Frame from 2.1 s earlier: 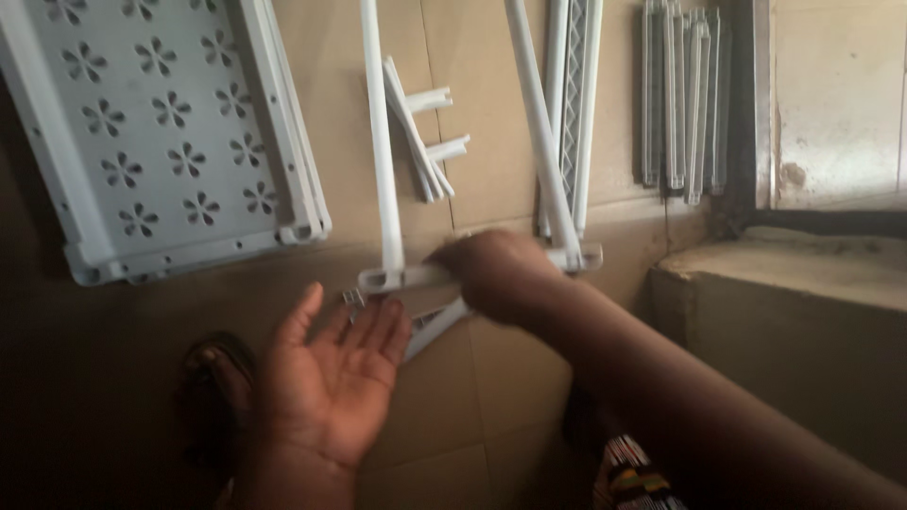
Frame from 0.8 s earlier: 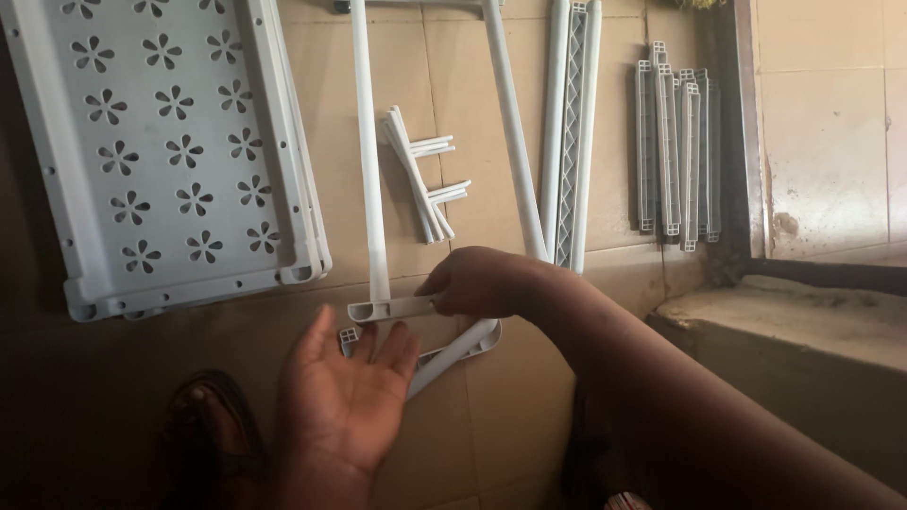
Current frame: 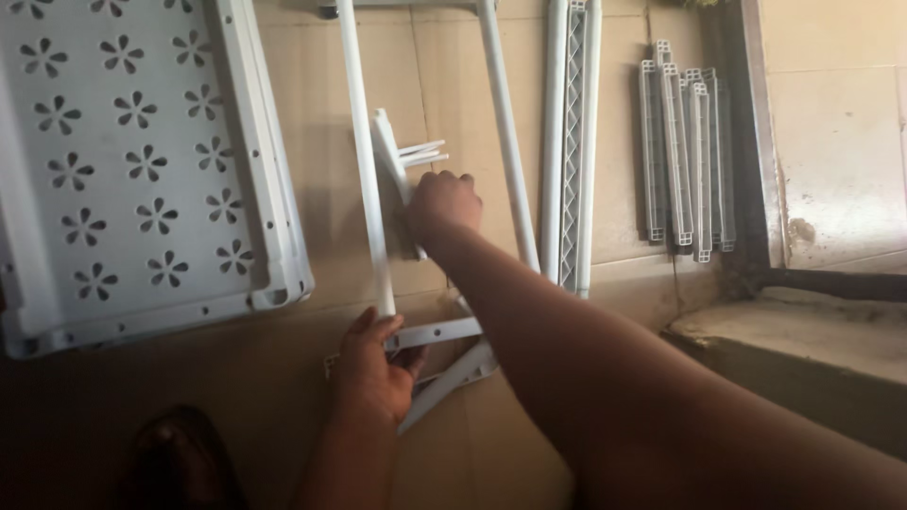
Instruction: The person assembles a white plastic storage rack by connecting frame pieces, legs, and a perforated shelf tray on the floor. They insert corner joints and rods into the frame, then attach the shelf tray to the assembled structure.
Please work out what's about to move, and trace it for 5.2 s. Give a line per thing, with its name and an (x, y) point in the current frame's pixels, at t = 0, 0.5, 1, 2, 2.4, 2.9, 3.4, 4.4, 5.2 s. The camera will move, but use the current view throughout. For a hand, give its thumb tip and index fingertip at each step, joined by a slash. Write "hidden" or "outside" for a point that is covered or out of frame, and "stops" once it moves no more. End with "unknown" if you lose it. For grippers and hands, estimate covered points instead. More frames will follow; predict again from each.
white rack frame with two rods and end bars: (439, 163) (433, 163) (441, 146) (416, 140) (411, 140) (418, 141) (426, 155) (427, 140) (427, 140)
bunch of small white T-shaped pieces: (405, 181) (413, 160) (513, 155) (611, 252) (614, 262) stops
pair of white U-shaped handles: (451, 380) (451, 380) (451, 380) (451, 380) (451, 380) (451, 380) (451, 380) (420, 383) (449, 390)
left hand: (398, 321)/(377, 307) (391, 318)/(367, 306) (395, 302)/(372, 290) (379, 291)/(363, 285) (373, 298)/(360, 293) (386, 297)/(357, 305) (394, 305)/(353, 311) (265, 471)/(312, 422) (248, 453)/(297, 409)
right hand: (403, 216)/(429, 198) (414, 179)/(416, 186) (495, 191)/(505, 201) (581, 271)/(595, 285) (492, 247)/(510, 229) (488, 252)/(507, 252) (492, 261)/(512, 265) (396, 393)/(394, 379) (408, 417)/(392, 392)

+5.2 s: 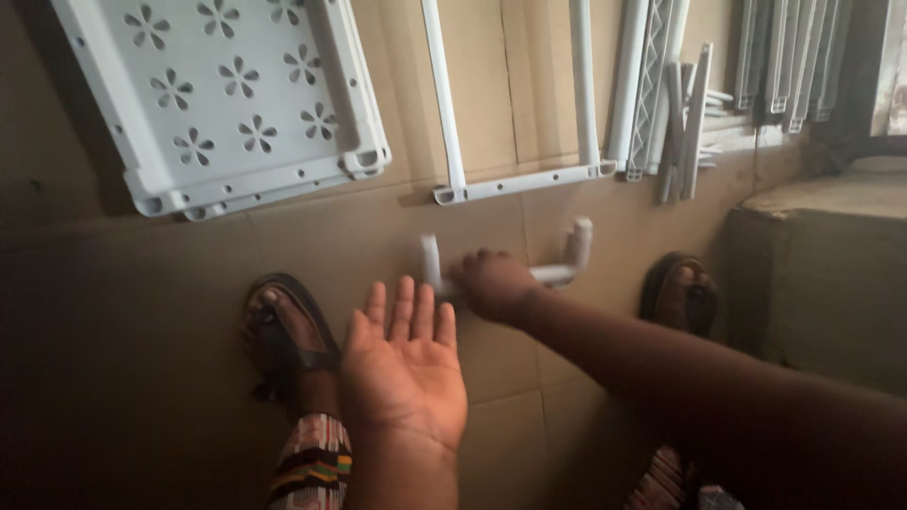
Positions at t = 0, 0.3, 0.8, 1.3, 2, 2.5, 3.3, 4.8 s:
pair of white U-shaped handles: (507, 279) (497, 278) (462, 205) (457, 150) (594, 63) outside outside outside
left hand: (352, 315)/(383, 283) (331, 305)/(362, 273) (361, 255)/(366, 236) (448, 209)/(470, 235) (265, 198)/(368, 142) (310, 185)/(392, 133) (330, 188)/(400, 144) (249, 247)/(320, 175)
right hand: (471, 301)/(454, 280) (462, 291)/(448, 265) (406, 152)/(406, 149) (423, 60)/(426, 74) (555, 93)/(570, 81) (695, 4)/outside (716, 9)/outside (458, 42)/(467, 25)

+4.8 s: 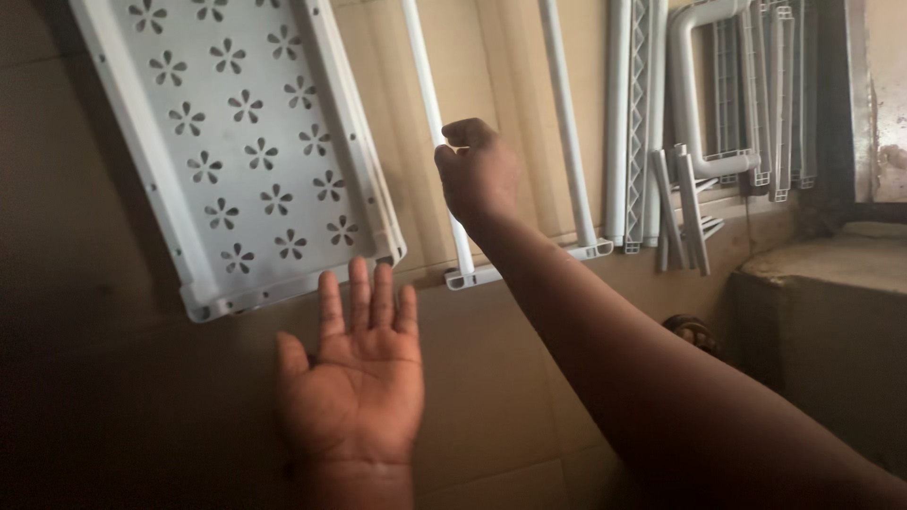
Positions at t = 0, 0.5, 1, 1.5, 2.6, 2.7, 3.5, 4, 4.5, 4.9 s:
white flower-perforated shelf tray: (244, 106) (244, 106) (244, 106) (240, 109) (257, 99) (273, 106) (468, 85) (464, 90) (396, 70) (366, 73)
left hand: (273, 337)/(331, 268) (275, 358)/(334, 285) (290, 357)/(347, 287) (272, 348)/(333, 276) (290, 311)/(336, 250) (290, 309)/(332, 252) (298, 307)/(345, 279) (321, 283)/(349, 277) (324, 292)/(348, 279) (353, 292)/(371, 298)
right hand: (442, 147)/(449, 132) (423, 170)/(434, 159) (353, 191)/(392, 167) (371, 199)/(381, 169) (386, 195)/(388, 172) (409, 202)/(405, 177) (570, 193)/(550, 169) (566, 202)/(545, 175) (483, 189)/(475, 163) (423, 200)/(434, 166)

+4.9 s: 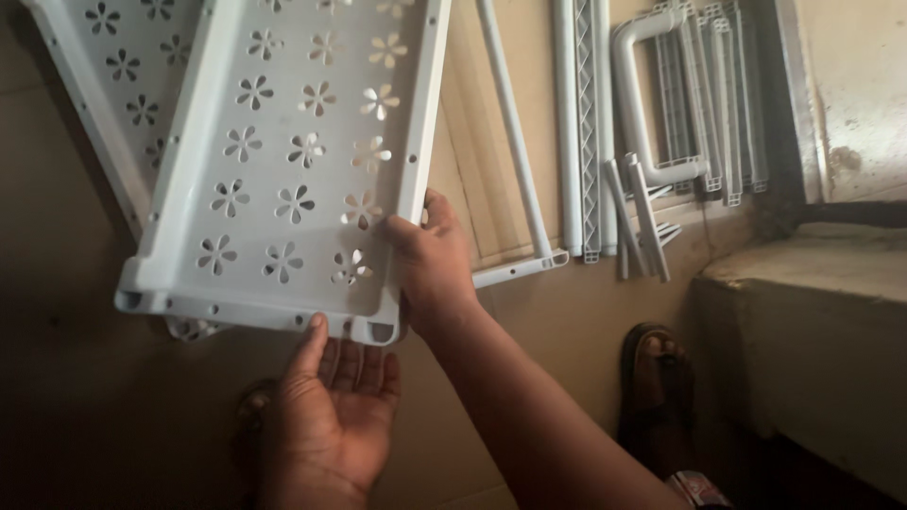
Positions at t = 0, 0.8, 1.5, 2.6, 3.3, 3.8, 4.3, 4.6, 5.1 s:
white rack frame with two rods and end bars: (475, 120) (475, 120) (453, 133) (449, 136) (447, 132) (469, 120) (462, 144) (466, 138) (480, 145)
white flower-perforated shelf tray: (315, 106) (219, 198) (225, 188) (219, 185) (227, 174) stops
left hand: (317, 323)/(340, 326) (337, 329)/(318, 321) (341, 318)/(348, 310) (310, 331)/(339, 319) (265, 368)/(295, 377) (367, 319)/(343, 308) (402, 295)/(401, 305) (404, 301)/(409, 313) (458, 326)/(453, 334)
right hand: (385, 226)/(397, 190) (413, 163)/(394, 177) (521, 161)/(527, 156) (513, 195)/(535, 176) (512, 192)/(529, 196) (541, 207)/(547, 210) (539, 216)/(574, 176) (492, 320)/(517, 274) (493, 369)/(487, 318)

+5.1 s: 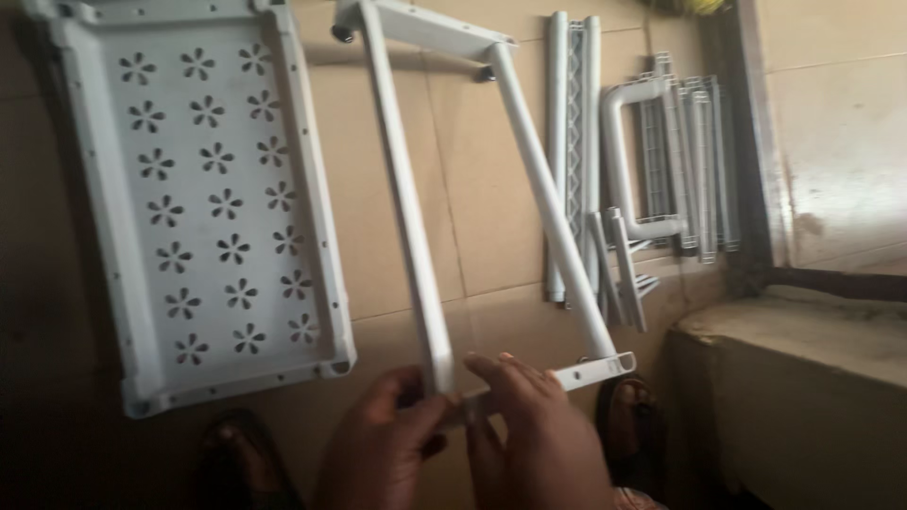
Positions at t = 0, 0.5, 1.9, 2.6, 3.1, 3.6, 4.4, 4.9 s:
white rack frame with two rods and end bars: (479, 205) (489, 201) (493, 224) (488, 230) (481, 213) (481, 236) (476, 248) (477, 251)
left hand: (447, 377)/(439, 380) (430, 373)/(457, 375) (353, 347)/(363, 343) (362, 361)/(368, 355) (364, 359)/(361, 360) (365, 380)/(358, 378) (367, 392)/(364, 381) (367, 390)/(365, 381)
right hand: (476, 419)/(474, 368) (447, 421)/(475, 373) (392, 333)/(392, 349) (396, 274)/(388, 298) (389, 251)/(393, 296) (391, 271)/(395, 314) (386, 279)/(393, 320) (382, 283)/(391, 322)

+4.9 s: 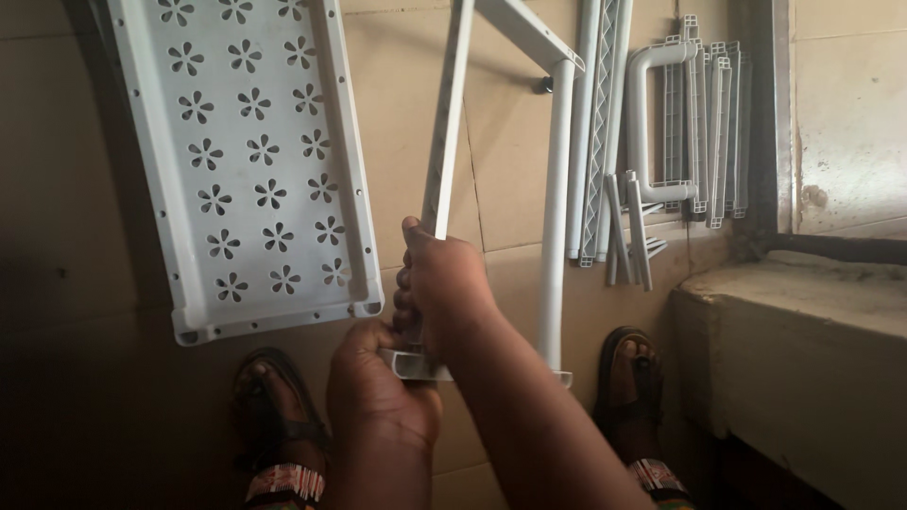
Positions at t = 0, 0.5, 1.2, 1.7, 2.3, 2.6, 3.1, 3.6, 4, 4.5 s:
white rack frame with two rods and end bars: (499, 195) (484, 201) (492, 173) (476, 166) (485, 163) (478, 183) (491, 181) (468, 138) (471, 160) (576, 172)
left hand: (389, 325)/(384, 318) (370, 337)/(370, 335) (365, 334)/(362, 330) (361, 322)/(349, 310) (355, 306)/(354, 307) (373, 292)/(393, 315) (411, 276)/(419, 316) (341, 225)/(364, 260) (361, 245)/(373, 259) (414, 268)/(433, 286)
right hand: (406, 223)/(415, 259) (393, 223)/(395, 254) (386, 205)/(381, 236) (407, 207)/(400, 248) (403, 200)/(407, 231) (423, 239)/(399, 272) (427, 139)/(431, 150) (523, 249)/(508, 228) (541, 266)/(524, 248) (409, 273)/(428, 274)

